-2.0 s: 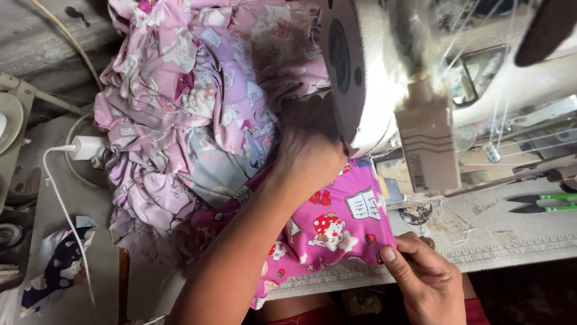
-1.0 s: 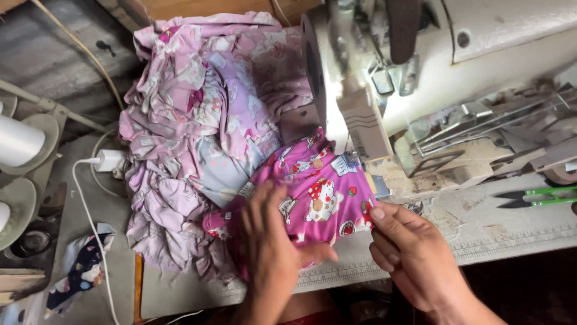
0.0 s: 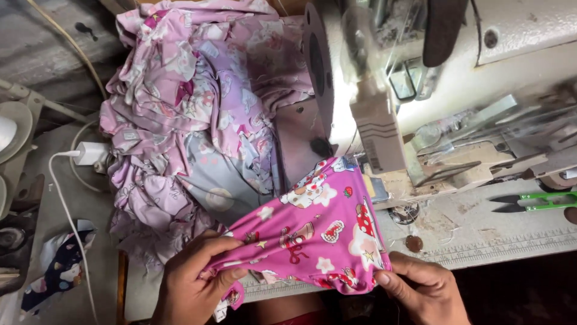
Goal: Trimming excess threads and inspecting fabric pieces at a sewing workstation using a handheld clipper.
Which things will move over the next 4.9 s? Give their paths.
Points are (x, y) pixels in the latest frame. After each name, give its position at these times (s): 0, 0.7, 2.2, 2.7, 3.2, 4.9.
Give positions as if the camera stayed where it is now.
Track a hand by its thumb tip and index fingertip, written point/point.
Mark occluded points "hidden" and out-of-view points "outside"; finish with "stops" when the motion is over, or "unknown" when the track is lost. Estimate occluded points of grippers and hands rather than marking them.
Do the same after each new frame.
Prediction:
pink cartoon-print garment: (307, 230) (279, 229) (322, 234) (305, 214) (304, 223) (247, 221)
left hand: (242, 266)/(237, 243) (187, 219)/(195, 235) (250, 274)/(281, 229) (249, 245)/(255, 194) (252, 243)/(247, 250) (323, 158)/(317, 141)
right hand: (377, 279)/(368, 263) (366, 221)/(359, 233) (386, 273)/(382, 266) (368, 234)/(362, 238) (364, 214)/(361, 226) unknown

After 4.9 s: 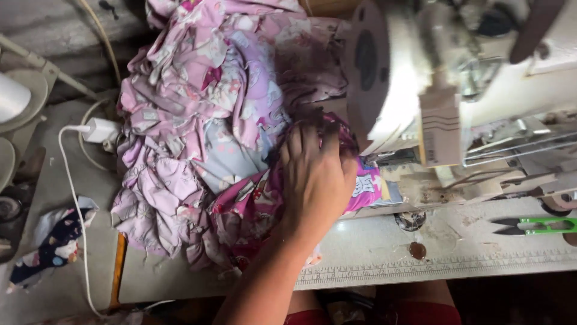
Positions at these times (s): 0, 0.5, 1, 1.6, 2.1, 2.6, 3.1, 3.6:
pink cartoon-print garment: (261, 208) (266, 201) (286, 180) (253, 203) (253, 219) (252, 233) (245, 250) (242, 249)
green thread snips: (536, 226) (536, 226) (536, 226) (380, 205) (365, 208) (366, 273) (347, 249) (347, 254)
left hand: (342, 153)/(337, 136) (346, 151)/(344, 141) (284, 136)/(279, 128) (312, 209)/(302, 218) (299, 217)/(303, 222) (332, 255)/(326, 253) (307, 262)/(308, 260) (313, 271)/(316, 270)

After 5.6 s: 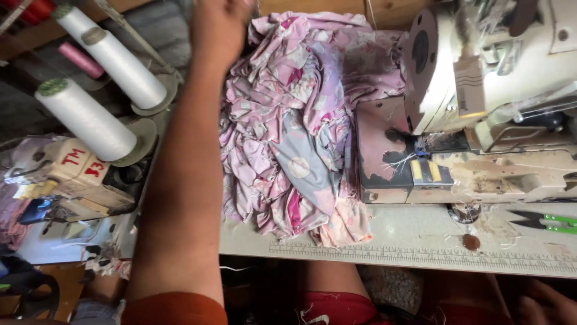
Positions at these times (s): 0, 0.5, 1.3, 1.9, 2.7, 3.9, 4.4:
pink cartoon-print garment: hidden (266, 31) (392, 255) (314, 186) (328, 169) (319, 188) (313, 189)
green thread snips: (545, 222) (545, 222) (545, 222) (545, 222) (437, 277) outside outside
left hand: (246, 15)/(238, 9) outside (380, 265)/(357, 244) (425, 267)/(424, 248) (427, 247)/(407, 230) (415, 276)/(394, 267) (361, 268)/(344, 269)

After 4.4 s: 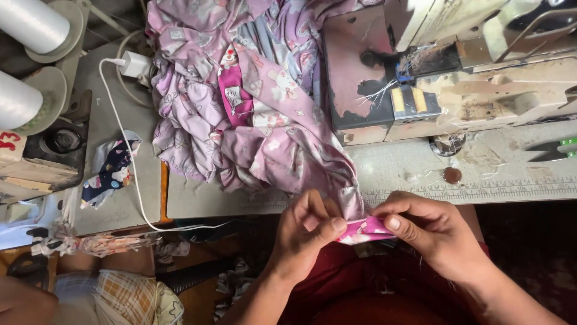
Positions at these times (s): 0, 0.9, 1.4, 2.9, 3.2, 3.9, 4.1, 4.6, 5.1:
pink cartoon-print garment: (279, 135) (279, 136) (279, 132) (293, 113) (289, 112) (322, 117) (314, 136) (309, 141) (278, 106)
left hand: (340, 221)/(322, 222) (348, 227)/(346, 220) (339, 233)/(342, 225) (378, 49)/(380, 42) (384, 31)/(379, 26) (379, 59)/(380, 57) (376, 95)/(381, 88) (387, 84)/(376, 77) (406, 111)/(419, 105)
right hand: (389, 222)/(379, 224) (381, 236)/(382, 215) (404, 212)/(403, 204) (412, 132)/(402, 168) (408, 115)/(391, 146) (443, 116)/(424, 127) (433, 102)/(408, 84) (425, 100)/(396, 106) (396, 151)/(395, 166)

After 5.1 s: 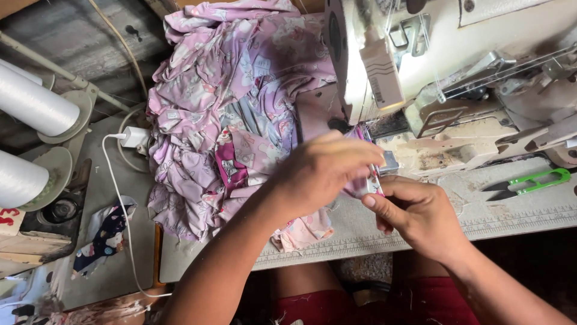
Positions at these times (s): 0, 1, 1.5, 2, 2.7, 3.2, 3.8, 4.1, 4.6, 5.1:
pink cartoon-print garment: (261, 172) (301, 187) (265, 167) (260, 168) (265, 169) (272, 173) (262, 166) (265, 205) (249, 207) (261, 200)
green thread snips: (527, 183) (527, 183) (527, 183) (527, 183) (527, 183) (527, 183) (527, 183) (510, 188) (353, 178) (352, 179)
left hand: (367, 169)/(376, 164) (344, 141)/(334, 136) (351, 167)/(349, 172) (362, 168)/(349, 173) (364, 161)/(356, 167) (329, 124)/(338, 119) (340, 111)/(328, 114) (294, 145)/(292, 144) (308, 182)/(303, 196) (319, 199)/(316, 212)
right hand: (365, 202)/(368, 214) (365, 196)/(358, 196) (368, 198)/(362, 190) (371, 191)/(366, 176) (377, 187)/(371, 165) (523, 195)/(525, 228) (523, 196)/(519, 188) (509, 197)/(495, 175) (349, 183)/(352, 168) (349, 195)/(352, 176)

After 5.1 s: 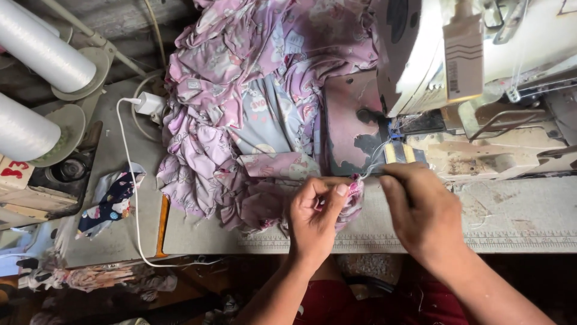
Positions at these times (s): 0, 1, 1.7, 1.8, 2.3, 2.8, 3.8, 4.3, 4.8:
pink cartoon-print garment: (279, 185) (285, 194) (287, 195) (287, 196) (285, 195) (290, 194) stops
green thread snips: (383, 174) (400, 223) (388, 226) (386, 226) (408, 266) (419, 265) (400, 244) (392, 237) (394, 233)
left hand: (342, 191)/(336, 204) (357, 209)/(357, 213) (358, 235)/(360, 238) (361, 238)/(364, 239) (369, 237)/(365, 215) (366, 233)/(365, 211) (360, 226)/(365, 226) (364, 231)/(366, 226) (364, 230)/(367, 226)
right hand: (373, 191)/(378, 171) (381, 229)/(369, 212) (376, 225)/(385, 209) (376, 222)/(382, 207) (367, 259)/(398, 233) (387, 253)/(390, 245) (389, 239)/(406, 226) (387, 234)/(400, 224) (393, 231)/(401, 224)

